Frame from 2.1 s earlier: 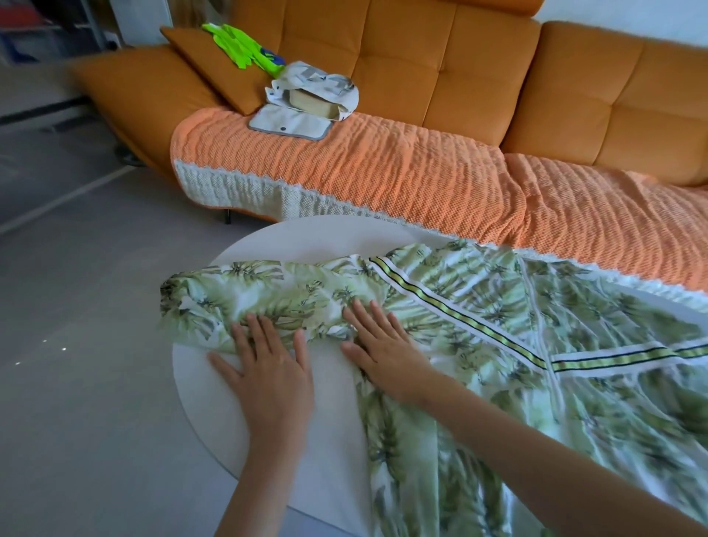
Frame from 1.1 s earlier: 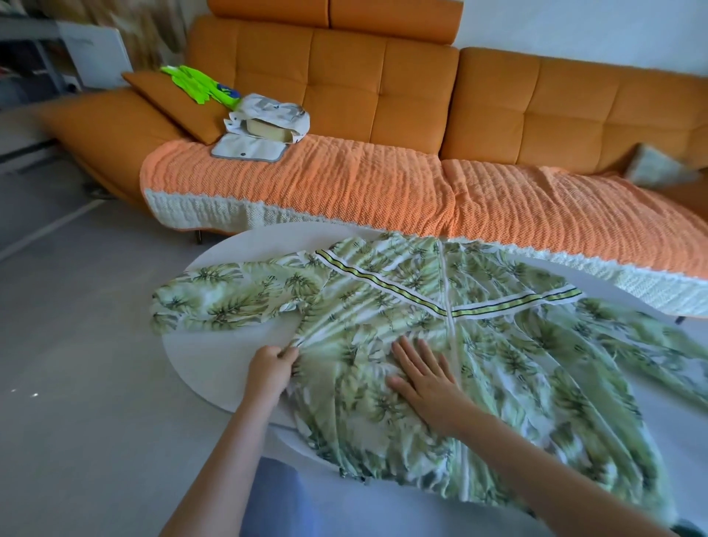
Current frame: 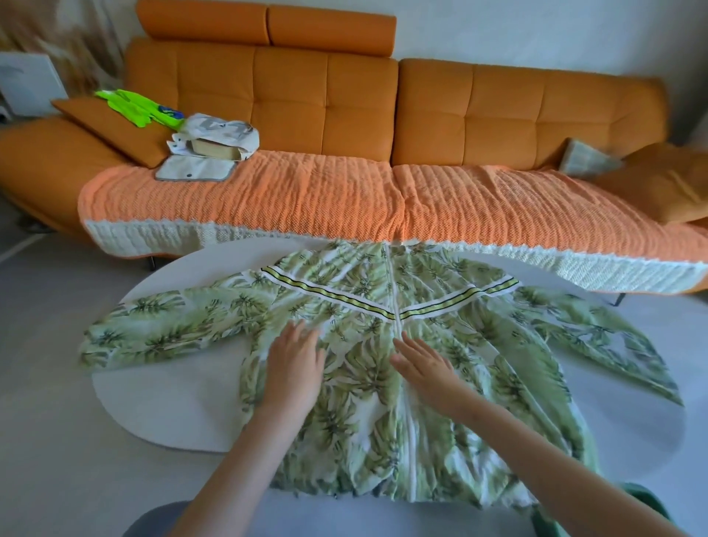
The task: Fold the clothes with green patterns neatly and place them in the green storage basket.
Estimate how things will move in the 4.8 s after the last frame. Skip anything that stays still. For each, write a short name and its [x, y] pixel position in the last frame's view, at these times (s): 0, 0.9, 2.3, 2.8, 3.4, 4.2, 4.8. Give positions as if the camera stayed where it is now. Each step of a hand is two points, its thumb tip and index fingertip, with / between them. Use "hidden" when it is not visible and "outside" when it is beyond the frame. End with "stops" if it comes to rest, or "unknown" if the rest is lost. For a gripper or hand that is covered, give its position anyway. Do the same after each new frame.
green leaf-patterned hooded jacket: [400, 354] [405, 361] [400, 340] [402, 334] [407, 357] [411, 356] [412, 365]
left hand: [321, 341]/[321, 315] [393, 304]/[394, 288] [371, 239]/[360, 251] [381, 212]/[390, 210] [372, 350]/[388, 358] [400, 339]/[404, 328] [382, 342]/[338, 336]
right hand: [389, 357]/[390, 335] [377, 249]/[391, 248] [399, 304]/[395, 300] [400, 303]/[396, 300] [441, 267]/[433, 296] [424, 318]/[425, 310] [449, 381]/[438, 347]

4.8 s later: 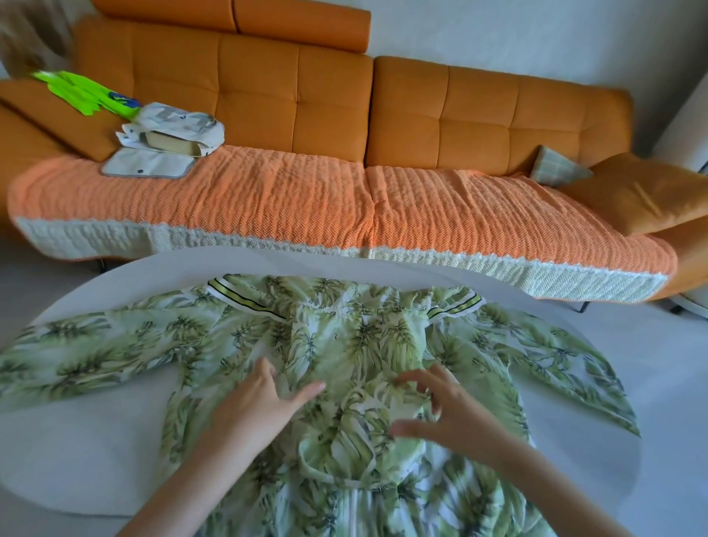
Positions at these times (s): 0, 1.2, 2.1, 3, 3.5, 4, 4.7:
green leaf-patterned hooded jacket: [354, 410] [357, 380] [350, 372] stops
left hand: [323, 381]/[278, 369] [304, 262]/[299, 257] [339, 318]/[335, 294] [382, 345]/[374, 330] [370, 335]/[355, 311] [368, 336]/[357, 308] [535, 421]/[512, 390]
right hand: [392, 433]/[387, 385] [397, 271]/[403, 278] [357, 328]/[368, 294] [334, 289]/[347, 266] [371, 326]/[378, 297] [387, 325]/[390, 307] [610, 405]/[594, 422]

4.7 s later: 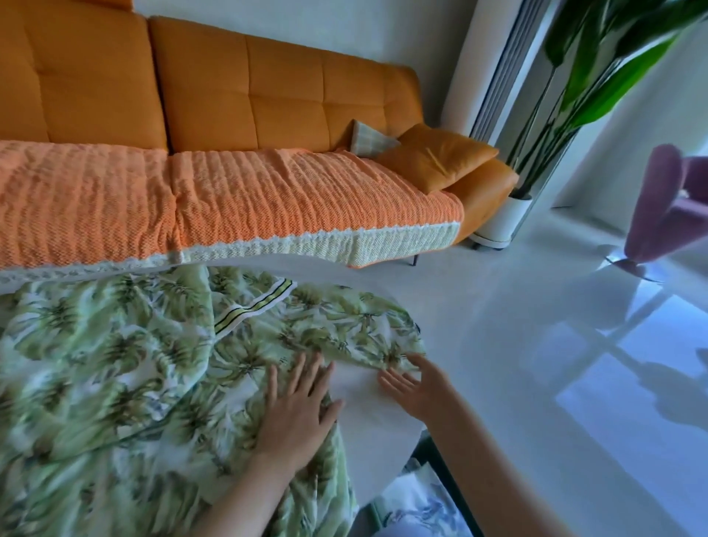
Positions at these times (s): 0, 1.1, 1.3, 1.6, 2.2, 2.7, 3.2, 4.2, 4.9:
green leaf-patterned hooded jacket: [138, 415] [123, 428] [127, 428] [129, 422] [122, 425] [129, 421] [129, 421] [80, 438] [103, 424]
left hand: [341, 396]/[325, 370] [256, 338]/[264, 325] [181, 322]/[177, 317] [195, 296]/[156, 289] [160, 311]/[129, 297] [191, 346]/[188, 319] outside outside [12, 438]/[6, 386]
right hand: [400, 356]/[398, 373] [255, 288]/[259, 272] [213, 338]/[219, 299] [258, 334]/[261, 301] [260, 328]/[268, 299] [250, 335]/[262, 303] [53, 368]/[72, 321] outside [52, 297]/[80, 324]

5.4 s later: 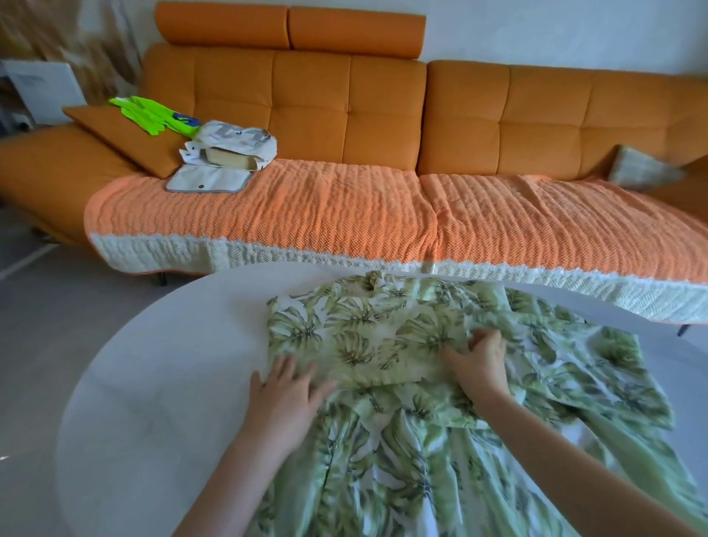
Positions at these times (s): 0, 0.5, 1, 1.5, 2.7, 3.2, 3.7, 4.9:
green leaf-patterned hooded jacket: [442, 415] [444, 409] [444, 409] [447, 413] [516, 426] [507, 438] [507, 438] [541, 485]
left hand: [336, 371]/[318, 344] [338, 339]/[323, 308] [286, 316]/[253, 321] [289, 312]/[282, 311] [437, 272]/[420, 270] [431, 344]/[427, 316] [407, 384]/[401, 373] outside
right hand: [444, 350]/[467, 334] [397, 352]/[409, 318] [304, 372]/[326, 328] [287, 382]/[311, 361] [464, 370]/[458, 347] [470, 416]/[445, 382] [466, 388]/[452, 350] outside

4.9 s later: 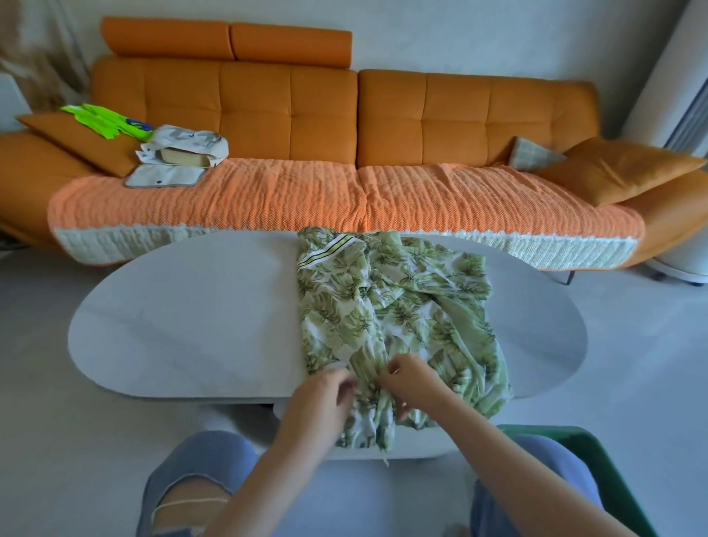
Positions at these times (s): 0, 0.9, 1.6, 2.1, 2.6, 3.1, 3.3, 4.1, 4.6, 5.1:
green leaf-patterned hooded jacket: [396, 327] [398, 323] [397, 320] [365, 319] [373, 313] [368, 314] [366, 313] [372, 327] [372, 328] [365, 331]
left hand: [351, 383]/[361, 374] [384, 294]/[383, 272] [419, 289]/[413, 276] [365, 243]/[357, 247] [362, 236]/[356, 241] [393, 224]/[368, 232] [388, 249]/[364, 231] [397, 315]/[411, 309] [403, 369]/[420, 347] [350, 385]/[362, 391]
right hand: [380, 378]/[386, 388] [479, 297]/[499, 297] [456, 277]/[461, 275] [361, 288]/[353, 268] [395, 315]/[411, 309] [380, 324]/[368, 293] [380, 327]/[367, 288] [438, 337]/[434, 333] [444, 390]/[453, 385] [391, 461]/[382, 425]

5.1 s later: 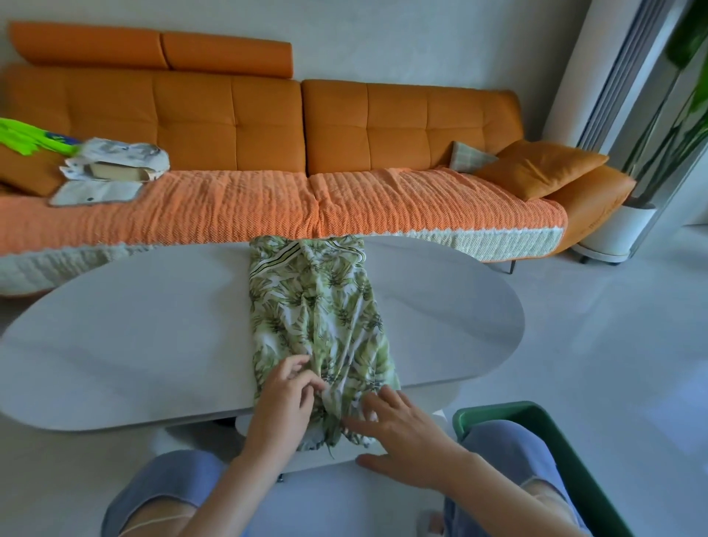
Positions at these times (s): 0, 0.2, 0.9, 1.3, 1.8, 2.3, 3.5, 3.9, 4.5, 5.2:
green leaf-patterned hooded jacket: [321, 332] [319, 332] [320, 335] [313, 327] [318, 317] [320, 323] [316, 323] [316, 321] [316, 292] [330, 301]
left hand: [309, 387]/[322, 392] [289, 420]/[311, 399] [252, 431]/[299, 390] [286, 380]/[301, 375] [277, 319]/[271, 335] [255, 346]/[247, 334] [264, 397]/[271, 353] [260, 396]/[273, 356] [242, 261]/[258, 275] [271, 281]/[265, 292]
right hand: [355, 454]/[344, 422] [369, 462]/[351, 435] [397, 382]/[351, 375] [375, 367]/[366, 370] [355, 315]/[367, 328] [385, 352]/[393, 334] [389, 382]/[375, 341] [397, 366]/[382, 347] [385, 271]/[379, 275] [389, 278]/[393, 260]

